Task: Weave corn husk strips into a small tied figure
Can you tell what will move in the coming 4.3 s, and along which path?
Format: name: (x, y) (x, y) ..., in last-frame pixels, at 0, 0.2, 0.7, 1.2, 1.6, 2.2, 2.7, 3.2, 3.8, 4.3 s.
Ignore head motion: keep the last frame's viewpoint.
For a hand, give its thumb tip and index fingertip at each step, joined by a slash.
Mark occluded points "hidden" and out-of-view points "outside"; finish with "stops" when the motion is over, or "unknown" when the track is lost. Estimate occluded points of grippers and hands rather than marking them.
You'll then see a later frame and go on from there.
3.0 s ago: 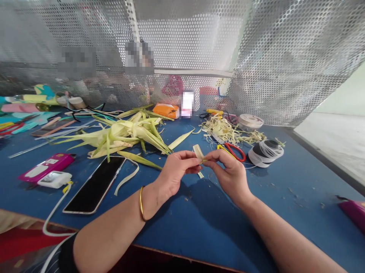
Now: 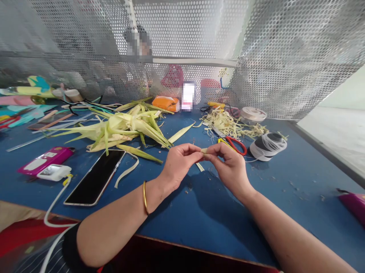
left hand: (206, 154)/(205, 153) (207, 155)/(207, 155) (206, 151)/(204, 154) (205, 155)/(205, 154) (204, 152)/(204, 153) (207, 154)/(205, 154) (205, 156)/(207, 158) (204, 151)/(203, 154) (202, 147)/(199, 150) (204, 148)/(201, 153)
right hand: (206, 154)/(207, 157) (206, 153)/(210, 153) (209, 153)/(207, 155) (207, 152)/(208, 154) (205, 152)/(206, 154) (207, 153)/(206, 157) (208, 155)/(206, 159) (213, 148)/(211, 149) (225, 140)/(228, 138) unknown

